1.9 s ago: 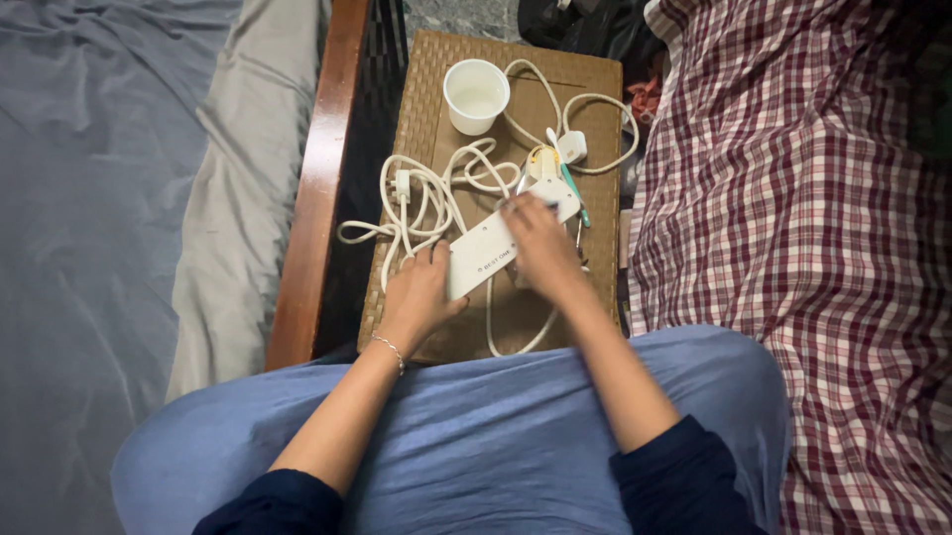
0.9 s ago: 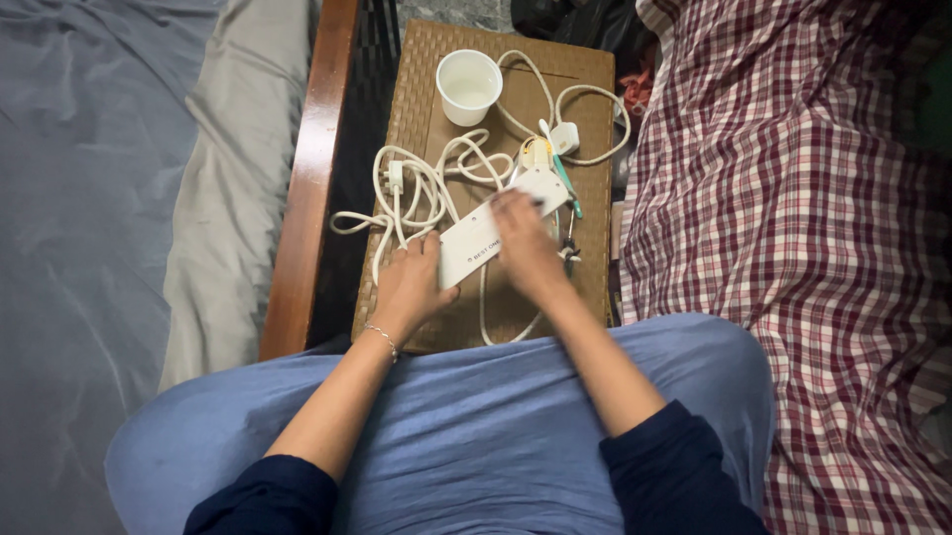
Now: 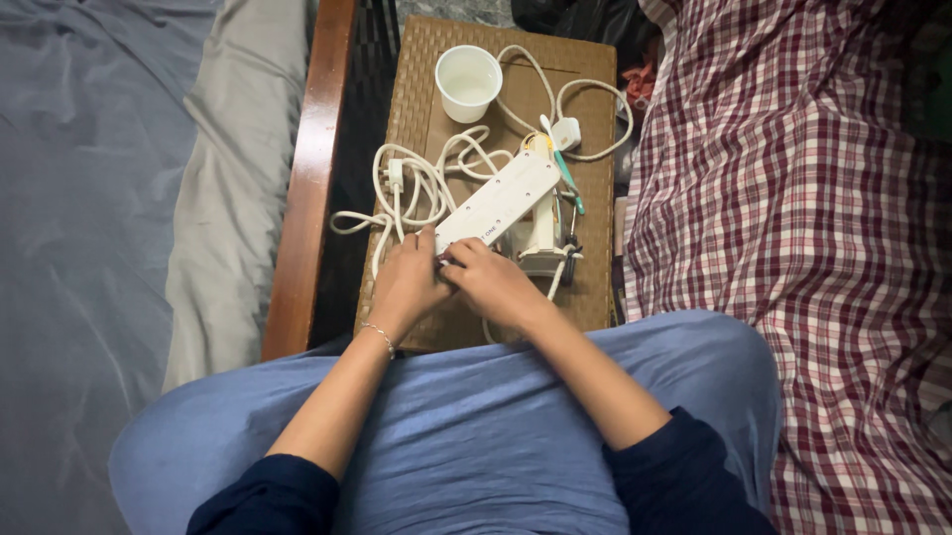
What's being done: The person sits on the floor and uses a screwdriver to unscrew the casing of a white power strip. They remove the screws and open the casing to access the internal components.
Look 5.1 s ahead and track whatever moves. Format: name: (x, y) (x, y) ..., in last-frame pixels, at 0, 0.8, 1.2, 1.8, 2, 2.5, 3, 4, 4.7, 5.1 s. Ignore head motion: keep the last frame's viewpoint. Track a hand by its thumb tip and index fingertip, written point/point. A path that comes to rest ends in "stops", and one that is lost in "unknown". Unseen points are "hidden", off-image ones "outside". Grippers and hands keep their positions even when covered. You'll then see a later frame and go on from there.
white power strip: (492, 210) (492, 213) (491, 210) (521, 196) (525, 193) (483, 214) (440, 253) (433, 274) (425, 247) (442, 249)
small patterned cloth: (445, 263) (460, 247) (550, 202) (560, 216) (566, 204) (524, 213) (451, 237) (448, 265) (444, 237) (460, 231)
left hand: (452, 279)/(427, 224) (460, 284)/(429, 219) (461, 272)/(431, 215) (478, 273)/(447, 209) (486, 278)/(452, 208) (435, 220)/(447, 213) (408, 224)/(433, 210) (424, 233)/(438, 229) (432, 239)/(414, 208) (451, 243)/(428, 212)
right hand: (465, 289)/(447, 270) (475, 268)/(457, 255) (564, 198)/(557, 177) (587, 168)/(561, 160) (544, 187)/(540, 180) (477, 249)/(497, 217) (455, 299)/(440, 235) (454, 279)/(444, 259) (456, 256)/(440, 237) (472, 252)/(460, 233)

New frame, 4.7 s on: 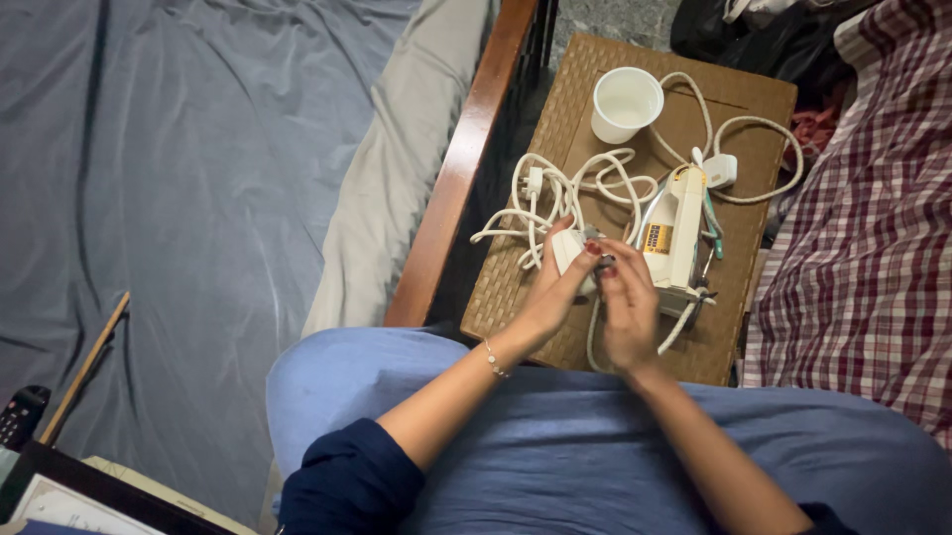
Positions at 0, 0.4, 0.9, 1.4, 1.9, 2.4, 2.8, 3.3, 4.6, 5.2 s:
white power strip: (574, 259) (593, 264) (588, 263) (600, 261) (599, 271) (597, 251) (631, 250) (629, 247) (620, 253) (609, 244)
small patterned cloth: (599, 253) (614, 250) (598, 261) (610, 255) (612, 264) (609, 270) (642, 260) (623, 270) (632, 269) (634, 254)
left hand: (586, 253)/(570, 219) (606, 260)/(586, 226) (587, 251)/(587, 228) (605, 263)/(605, 230) (599, 258)/(604, 234) (588, 226)/(593, 210) (631, 240)/(628, 218) (613, 241)/(614, 232) (612, 270)/(612, 222) (620, 254)/(586, 211)
right hand: (608, 273)/(595, 251) (622, 273)/(613, 251) (611, 285)/(608, 264) (618, 279)/(619, 253) (613, 276)/(613, 257) (610, 276)/(606, 268) (649, 274)/(648, 255) (622, 281)/(621, 267) (626, 273)/(630, 259) (630, 262)/(635, 242)

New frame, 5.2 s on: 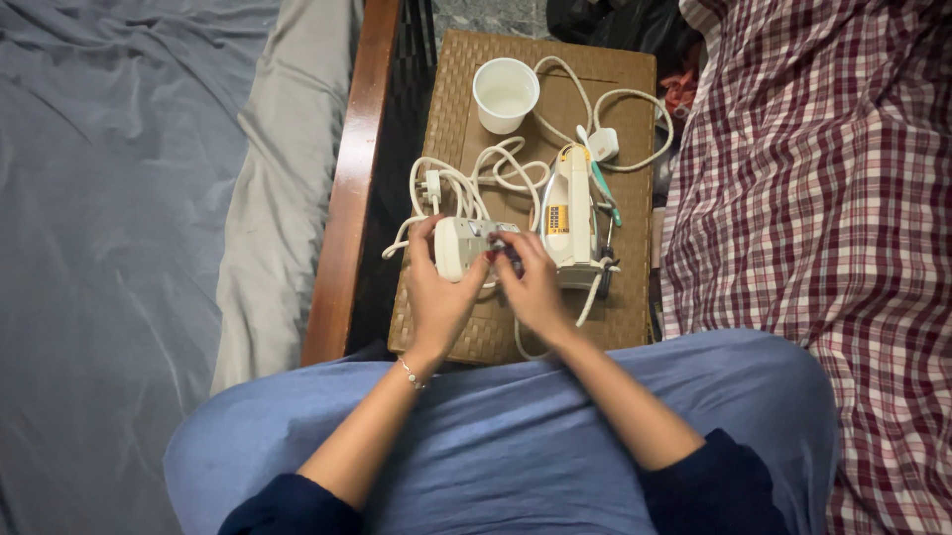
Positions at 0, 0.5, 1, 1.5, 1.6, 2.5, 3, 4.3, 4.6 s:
white power strip: (470, 247) (463, 261) (452, 245) (439, 233) (441, 232) (400, 212) (407, 200) (432, 182) (444, 182)
small patterned cloth: (501, 250) (496, 253) (508, 239) (504, 240) (483, 243) (485, 252) (476, 273) (465, 274) (480, 266)
left hand: (483, 255)/(442, 218) (499, 267)/(482, 239) (465, 249)/(471, 241) (453, 250)/(445, 237) (456, 248)/(454, 237) (393, 216)/(416, 216) (454, 233)/(442, 217) (431, 220)/(438, 201) (456, 231)/(444, 198)
right hand: (499, 258)/(500, 237) (504, 270)/(497, 244) (508, 254)/(506, 233) (510, 260)/(502, 233) (496, 273)/(487, 244) (494, 283)/(492, 240) (493, 297)/(489, 256) (489, 304)/(472, 281) (494, 282)/(481, 254)

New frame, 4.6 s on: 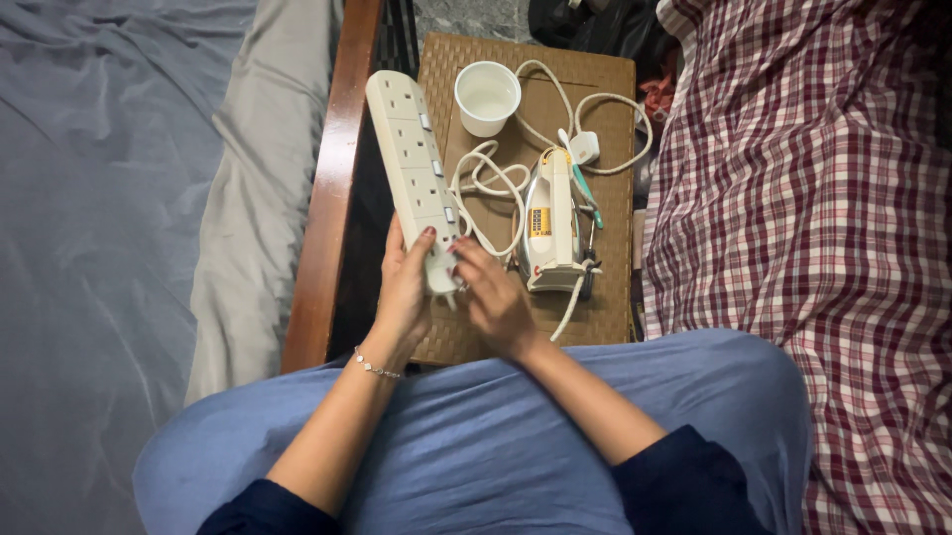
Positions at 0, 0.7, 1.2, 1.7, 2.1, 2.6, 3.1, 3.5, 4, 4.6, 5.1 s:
white power strip: (416, 184) (430, 189) (440, 192) (454, 203) (467, 203) (529, 235) (491, 198) (366, 163) (352, 160) (289, 195) (329, 146)
small patterned cloth: (454, 269) (452, 264) (464, 257) (469, 248) (465, 258) (581, 183) (502, 263) (439, 311) (452, 294) (465, 276) (486, 290)
left hand: (429, 234)/(417, 201) (434, 254)/(417, 210) (437, 259)/(425, 217) (430, 240)/(433, 225) (433, 245)/(442, 227) (511, 296)/(493, 251) (481, 263)/(459, 230) (382, 216)/(368, 201) (348, 209)/(366, 184) (303, 192)/(311, 185) (370, 211)/(334, 160)
right hand: (469, 285)/(455, 257) (451, 294)/(447, 265) (465, 281)/(455, 263) (473, 274)/(461, 251) (465, 278)/(454, 257) (575, 203)/(577, 174) (509, 240)/(513, 214) (440, 307)/(439, 269) (461, 292)/(442, 264) (468, 265)/(461, 264) (480, 263)/(481, 259)

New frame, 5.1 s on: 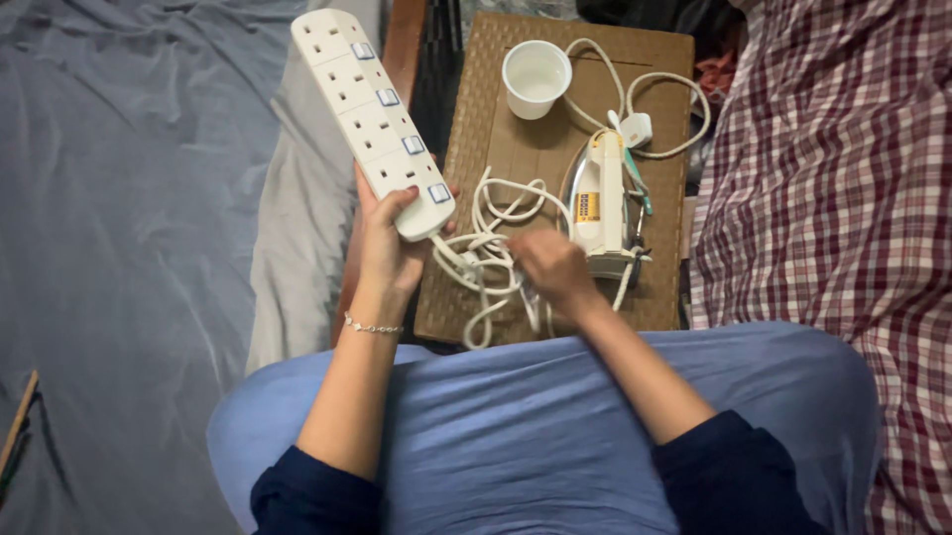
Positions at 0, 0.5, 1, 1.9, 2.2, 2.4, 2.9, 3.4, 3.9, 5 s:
white power strip: (375, 126) (464, 156) (477, 159) (474, 165) (473, 166) (473, 164) (479, 172) (478, 172) (476, 173) (460, 153)
small patterned cloth: (524, 275) (620, 201) (649, 209) (637, 216) stops
black-handled screwdriver: (632, 264) (632, 264) (632, 264) (632, 264) (632, 264) (632, 264) hidden hidden hidden (560, 250)
left hand: (413, 192)/(379, 140) (480, 226)/(452, 160) (492, 227)/(461, 164) (489, 226)/(464, 167) (490, 225)/(464, 168) (490, 226)/(463, 170) (494, 234)/(466, 170) (494, 231)/(466, 174) (493, 230)/(469, 178) (445, 201)/(463, 192)
right hand: (519, 247)/(520, 244) (608, 199)/(622, 174) (669, 207)/(675, 202) (654, 190)/(672, 179) (648, 236)/(650, 239) (645, 238)/(645, 239) (635, 234)/(637, 239) (652, 246)/(654, 237) (680, 265)/(683, 254) (566, 260)/(577, 239)

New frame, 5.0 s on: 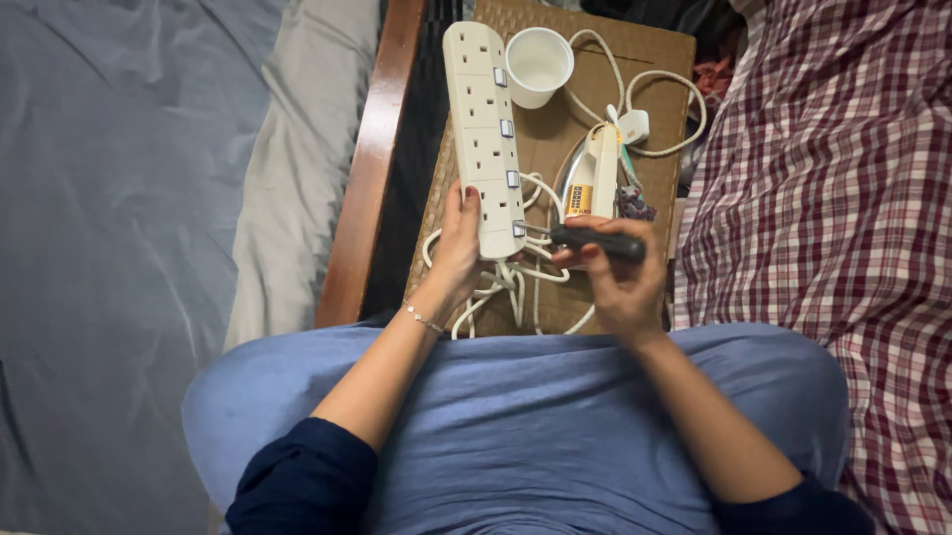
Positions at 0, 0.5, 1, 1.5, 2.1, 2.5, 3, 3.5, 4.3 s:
white power strip: (486, 141) (501, 145) (500, 152) (500, 152) (493, 155) (499, 155) (504, 158) (503, 160) (500, 165)
black-handled screwdriver: (583, 239) (578, 245) (573, 249) (566, 261) (604, 231) (599, 234) (606, 227) (582, 257) (576, 259)
left hand: (470, 187)/(486, 181) (499, 201)/(494, 168) (510, 213)/(496, 174) (513, 215)/(489, 178) (511, 221)/(484, 179) (518, 234)/(484, 180) (523, 238)/(492, 185) (523, 237)/(493, 184) (524, 242)/(500, 196)
right hand: (589, 249)/(600, 230) (583, 253)/(606, 239) (568, 262)/(588, 238) (562, 274)/(576, 261) (605, 224)/(614, 224) (594, 229)/(600, 223) (591, 227)/(595, 214) (568, 258)/(575, 246) (557, 261)/(566, 240)

